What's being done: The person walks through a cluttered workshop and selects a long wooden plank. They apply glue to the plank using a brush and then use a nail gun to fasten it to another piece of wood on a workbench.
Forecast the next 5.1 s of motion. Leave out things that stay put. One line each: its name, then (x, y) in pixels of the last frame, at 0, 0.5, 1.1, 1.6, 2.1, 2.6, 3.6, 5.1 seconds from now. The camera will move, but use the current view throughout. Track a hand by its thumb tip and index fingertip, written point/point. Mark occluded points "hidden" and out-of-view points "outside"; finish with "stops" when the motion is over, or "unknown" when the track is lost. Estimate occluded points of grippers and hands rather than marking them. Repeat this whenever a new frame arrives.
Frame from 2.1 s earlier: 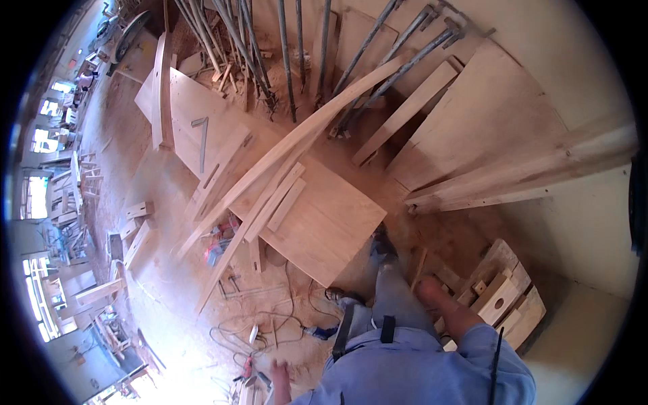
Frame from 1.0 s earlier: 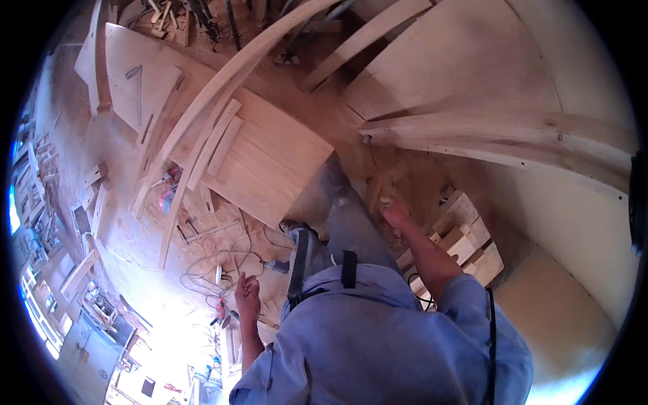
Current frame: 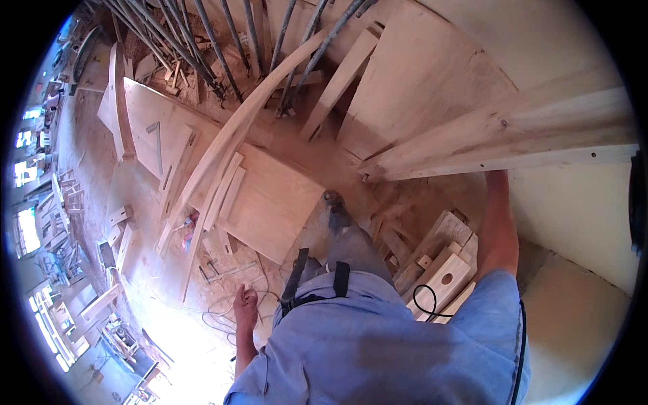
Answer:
short thick wooden beam: (339, 83) (339, 83) (339, 83) (336, 89) (326, 82) (339, 86) (328, 96) hidden
left hand: (253, 295)/(244, 286) (260, 323)/(251, 316) (252, 291)/(241, 280) (255, 310)/(245, 304) (270, 311)/(261, 305) (270, 306)/(260, 302) (322, 376)/(322, 388) (284, 366)/(290, 372)
right hand: (507, 141)/(504, 134) (505, 137)/(505, 131) (416, 186)/(416, 176) (351, 56)/(364, 31) (331, 63)/(333, 45) (357, 65)/(354, 41) (280, 173)/(279, 166) (174, 277)/(175, 279)

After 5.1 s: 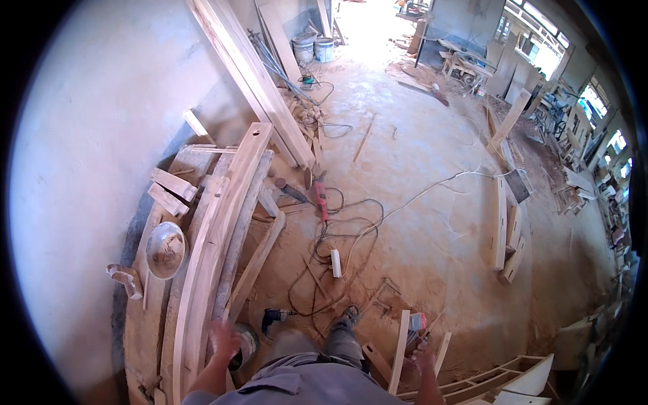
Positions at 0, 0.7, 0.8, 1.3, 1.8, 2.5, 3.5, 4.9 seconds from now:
metal bowl of nails: (166, 250) (166, 250) (166, 250) (166, 250) (166, 250) (178, 257) (145, 229) (145, 229)
long narrow wooden strip: (192, 273) (192, 273) (192, 273) (187, 291) (181, 314) (204, 312) stops
wooden plank with attached block: hidden hidden hidden (154, 403) (154, 403) (154, 403) (154, 403) (177, 341)
left hand: (236, 337)/(226, 323) (232, 303)/(220, 290) (220, 285)/(207, 275) (206, 262)/(204, 264) (196, 259)/(194, 260) (196, 281)/(197, 283) (176, 289)/(175, 295) (186, 297)/(189, 303)
right hand: (415, 352)/(414, 351) (405, 340)/(405, 338) (409, 325)/(409, 326) (352, 240)/(349, 231) (277, 190)/(269, 187) (246, 170)/(246, 170) (248, 171)/(249, 173) (250, 173)/(251, 174)

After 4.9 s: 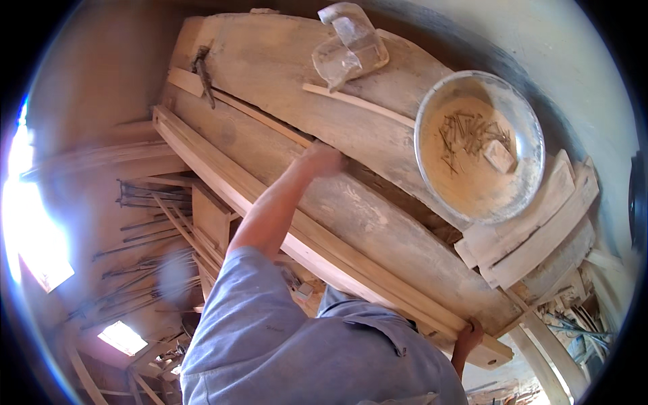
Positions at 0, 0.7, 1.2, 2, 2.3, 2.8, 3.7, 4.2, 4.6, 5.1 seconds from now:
long narrow wooden strip: (302, 228) (302, 228) (302, 228) (302, 228) (302, 228) (302, 228) (302, 228) (302, 228) (289, 204) (287, 189)
wooden plank with attached block: (278, 126) (276, 125) (279, 129) (282, 119) (275, 117) (229, 121) (259, 160) (328, 184) stops
left hand: (346, 162)/(342, 155) (342, 157)/(340, 151) (270, 184)/(260, 167) (271, 195)/(264, 181) (275, 198)/(269, 185) (252, 169)/(238, 161) (270, 206)/(280, 200) (316, 225)/(315, 210) (318, 267)/(315, 250) (313, 243)/(320, 226)
right hand: (469, 327)/(473, 320) (472, 323)/(474, 317) (465, 278)/(471, 267) (342, 160)/(360, 143) (339, 163)/(355, 143) (285, 165)/(301, 152) (357, 303)/(365, 280) (412, 337)/(426, 304) (427, 302)/(442, 281) (412, 302)/(421, 289)

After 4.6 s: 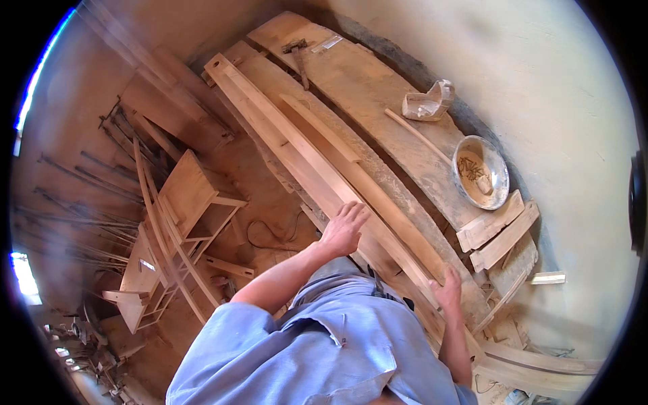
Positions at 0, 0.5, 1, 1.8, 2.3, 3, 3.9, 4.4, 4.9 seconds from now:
long narrow wooden strip: (334, 184) (326, 177) (320, 172) (303, 190) (300, 199) (300, 202) (309, 188) (310, 185) (295, 143)
glue brush: (425, 112) (425, 112) (425, 112) (425, 112) (421, 110) (407, 108) (406, 116) (372, 95) (232, 59)
left hand: (359, 234)/(369, 213) (352, 218)/(366, 203) (335, 216)/(345, 206) (321, 169)/(322, 153) (316, 161)/(315, 147) (316, 163)/(316, 151) (315, 161)/(317, 151) (318, 164)/(319, 152) (262, 162)/(267, 146)
right hand: (431, 285)/(444, 265) (415, 290)/(426, 274) (415, 302)/(415, 301) (410, 243)/(416, 236) (419, 117)/(425, 109) (408, 112)/(411, 109) (427, 126)/(415, 122) (394, 103)/(384, 110) (246, 54)/(249, 54)

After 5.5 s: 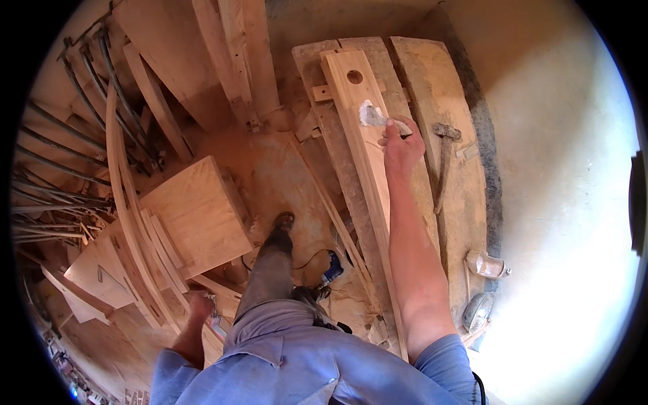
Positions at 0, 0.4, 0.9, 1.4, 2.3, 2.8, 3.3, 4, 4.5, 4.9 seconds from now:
long narrow wooden strip: (373, 202) (373, 202) (373, 202) (373, 202) (373, 202) (406, 288) (373, 261) (363, 249) stops
glue brush: (383, 119) (395, 167) (413, 241) (421, 295) (446, 357) (488, 275) (479, 268) (488, 296) (440, 315) (433, 332)
left hand: (210, 298)/(207, 294) (233, 250)/(233, 241) (217, 269)/(217, 262) (242, 262)/(239, 250) (378, 300)/(395, 294) (392, 294)/(405, 294) (390, 261)/(406, 259) (348, 268)/(362, 259) (312, 283)/(323, 274) (314, 276)/(326, 267)
right hand: (389, 122)/(392, 119) (398, 167)/(403, 163) (403, 237)/(410, 230) (401, 292)/(408, 287) (435, 352)/(439, 349) (481, 275)/(483, 274) (477, 273)/(475, 272) (472, 302)/(470, 298) (433, 316)/(431, 309) (422, 329)/(423, 325)

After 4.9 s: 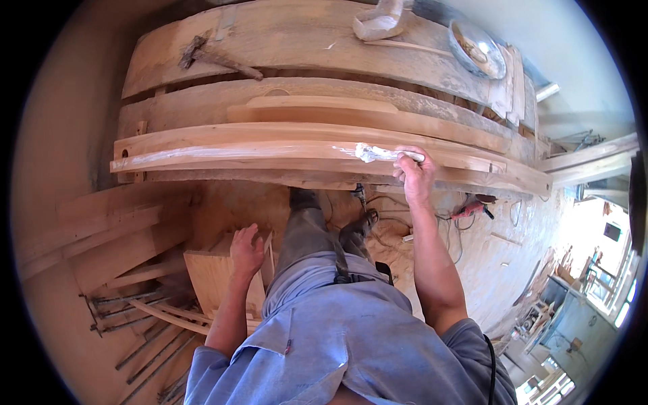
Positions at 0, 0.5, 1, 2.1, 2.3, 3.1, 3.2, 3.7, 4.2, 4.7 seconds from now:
glue brush: (387, 154) (446, 165) (404, 169) (482, 173) (473, 174) (318, 156) (345, 155) (259, 158) (158, 165) (110, 170)
left hand: (259, 240)/(256, 227) (262, 240)/(259, 227) (264, 236)/(263, 222) (258, 245)/(257, 231) (263, 245)/(263, 231) (225, 237)/(222, 228) (229, 246)/(226, 238) (236, 287)/(231, 276) (189, 267)/(187, 259) (185, 274)/(184, 268)
right hand: (401, 156)/(398, 149) (453, 172)/(452, 166) (407, 177)/(410, 168) (482, 177)/(487, 172) (472, 178)/(475, 173) (324, 167)/(324, 157) (349, 166)/(350, 156) (261, 171)/(259, 163) (162, 180)/(157, 175) (117, 185)/(112, 183)

